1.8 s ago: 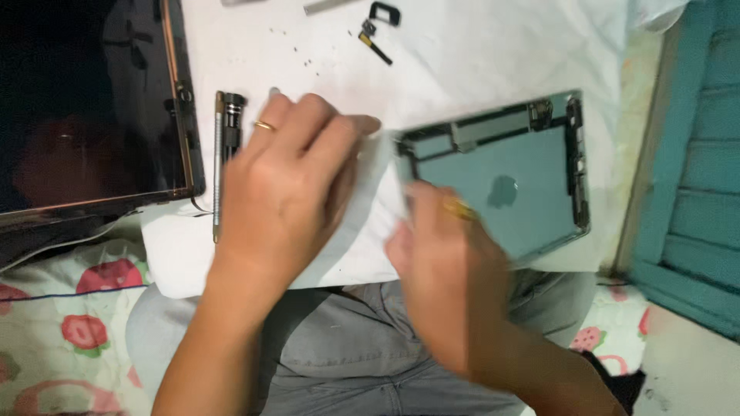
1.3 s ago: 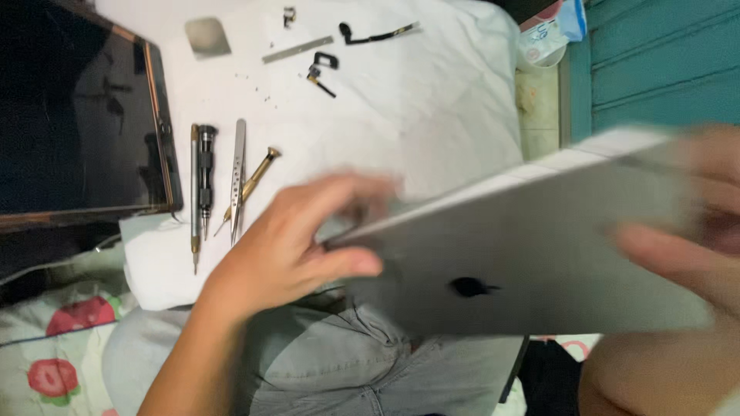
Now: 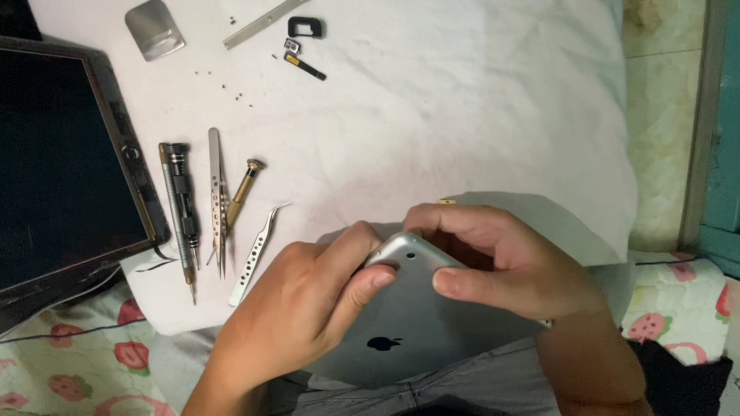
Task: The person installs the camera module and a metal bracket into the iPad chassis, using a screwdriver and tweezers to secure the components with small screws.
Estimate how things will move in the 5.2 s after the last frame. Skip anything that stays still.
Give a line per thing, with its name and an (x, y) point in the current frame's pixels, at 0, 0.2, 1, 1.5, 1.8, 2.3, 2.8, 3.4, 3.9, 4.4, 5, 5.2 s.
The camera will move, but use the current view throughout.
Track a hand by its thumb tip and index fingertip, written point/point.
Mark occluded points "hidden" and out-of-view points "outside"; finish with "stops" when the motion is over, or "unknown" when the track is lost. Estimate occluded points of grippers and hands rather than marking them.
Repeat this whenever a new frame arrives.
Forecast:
silver iPad chassis: (405, 324) (402, 321) (403, 323) (409, 315) (408, 302) (409, 308) (406, 306) (406, 298) (409, 302) (407, 301) (380, 296) (384, 291)
left hand: (385, 279)/(370, 278) (388, 278)/(377, 274) (397, 285)/(379, 271) (402, 274)/(386, 260) (403, 270)/(383, 260) (409, 274)/(384, 263) (403, 268)/(382, 259) (408, 262)/(419, 239) (407, 262)/(417, 249) (395, 250)/(409, 237) (332, 215)/(358, 212) (322, 206)/(343, 192)
right hand: (433, 276)/(402, 265) (430, 276)/(405, 265) (422, 269)/(427, 275) (426, 252)/(425, 262) (424, 241)/(422, 255) (417, 244)/(431, 260) (424, 239)/(423, 254) (426, 255)/(435, 255) (423, 257)/(440, 266) (424, 252)/(418, 253) (445, 232)/(458, 253) (461, 219)/(454, 228)

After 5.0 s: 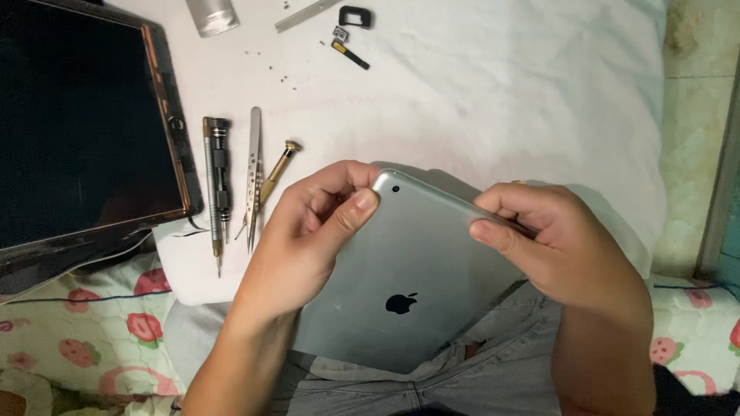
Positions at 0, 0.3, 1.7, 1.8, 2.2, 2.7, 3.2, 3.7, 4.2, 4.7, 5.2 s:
silver iPad chassis: (407, 284) (410, 281) (485, 167) stops
left hand: (373, 198)/(394, 199) (362, 189)/(381, 179) unknown
right hand: (474, 229)/(485, 251) (490, 218)/(482, 227) (495, 252)/(422, 219) (472, 255)/(429, 230) (541, 157)/(532, 158) (563, 131)/(593, 97) (536, 142)/(561, 92) (532, 141)/(554, 93) (532, 143)/(554, 91) (523, 55)/(536, 9) outside

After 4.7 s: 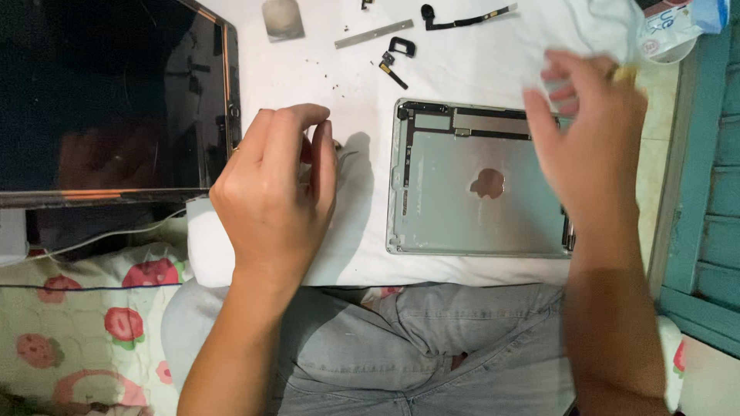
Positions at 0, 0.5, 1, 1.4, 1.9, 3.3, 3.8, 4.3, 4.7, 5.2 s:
long black flex cable with round end: (462, 22) (462, 24) (454, 131) (431, 201) (438, 193) (376, 179) (380, 165) stops
small camera module: (367, 3) (367, 3) (367, 3) (367, 3) hidden hidden hidden hidden (448, 205) (435, 207)
left hand: (314, 129)/(323, 130) (315, 137)/(321, 135) (381, 161)/(370, 141) (409, 195)/(411, 186) (402, 201)/(402, 184) (361, 154)/(367, 148) unknown
right hand: (531, 96)/(543, 63) (503, 18)/(509, 38) (507, 138)/(496, 149) (464, 206)/(456, 214) (472, 201)/(458, 206) (488, 357)/(485, 384) (196, 303)/(200, 337) (531, 248)/(529, 265) (461, 224)/(462, 216) (448, 215)/(450, 224)

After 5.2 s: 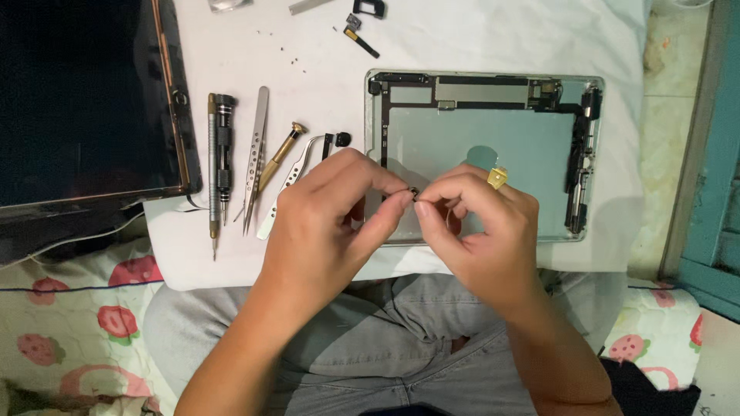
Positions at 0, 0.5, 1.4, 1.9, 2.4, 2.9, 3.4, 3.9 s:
small camera module: (414, 193) (428, 196) (421, 195) (423, 200) (379, 159) (385, 155) stops
left hand: (406, 199)/(400, 206) (418, 200)/(415, 200) (408, 199)/(413, 206) (417, 218)/(415, 201) (360, 157)/(348, 172) (369, 155)/(352, 170) (370, 156)/(350, 174) (367, 147)/(353, 166)
right hand: (426, 202)/(428, 214) (435, 204)/(435, 206) (430, 202)/(432, 219) (426, 211)/(438, 223) (413, 179)/(410, 169) (416, 174)/(403, 175) (419, 173)/(399, 172) (414, 162)/(397, 168)

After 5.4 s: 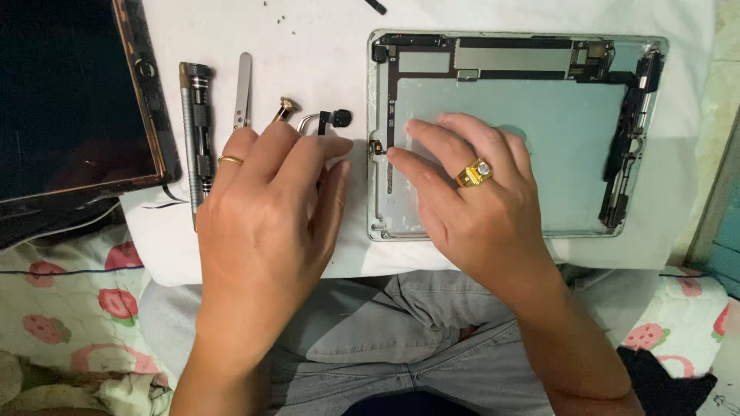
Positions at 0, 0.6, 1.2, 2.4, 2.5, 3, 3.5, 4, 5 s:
silver iPad chassis: (509, 135) (509, 135) (509, 135) (509, 135) (509, 135) (509, 135) (509, 135) (509, 135) (553, 212)
small camera module: (378, 148) (377, 151) (374, 146) (373, 147) (374, 147) (373, 146) (373, 145) (373, 145) (384, 167)
left hand: (340, 167)/(341, 155) (336, 163)/(339, 151) (330, 162)/(334, 148) (327, 161)/(335, 149) (327, 160)/(335, 148) (330, 160)/(335, 149) (332, 159)/(338, 149) (332, 161)/(340, 149) (364, 241)/(383, 247)
right hand: (434, 171)/(396, 161) (434, 165)/(396, 160) (428, 168)/(374, 158) (425, 175)/(379, 156) (427, 175)/(379, 155) (423, 177)/(387, 154) (429, 176)/(381, 153) (431, 176)/(381, 151) outside

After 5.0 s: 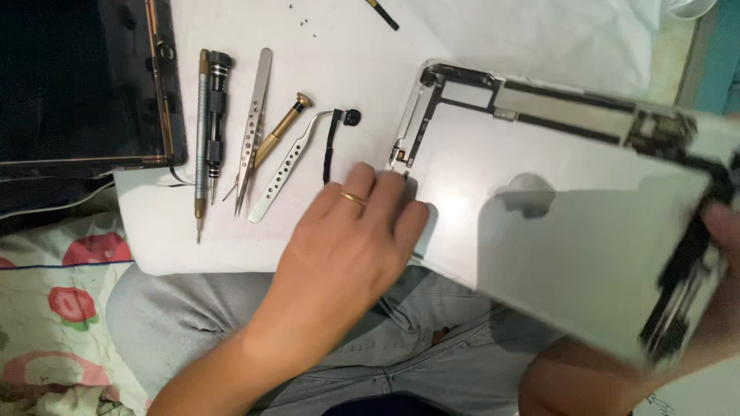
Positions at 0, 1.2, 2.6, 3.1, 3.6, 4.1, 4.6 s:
silver iPad chassis: (543, 202) (508, 284) (505, 285) (503, 285) (482, 284) (466, 271) (458, 244)
small camera module: (400, 156) (444, 168) hidden hidden (465, 148) (465, 148) (459, 125)
left hand: (376, 224)/(395, 230) (422, 209)/(421, 173) (423, 177)/(411, 193) (421, 170)/(409, 198) (414, 310)/(441, 263) (412, 281)/(434, 268) (426, 259)/(434, 250)
right hand: (697, 214)/(702, 194) (583, 251)/(597, 228) (569, 281)/(591, 244) (546, 288)/(587, 252) (507, 286)/(526, 279) (556, 177)/(485, 155) (465, 147)/(450, 147)

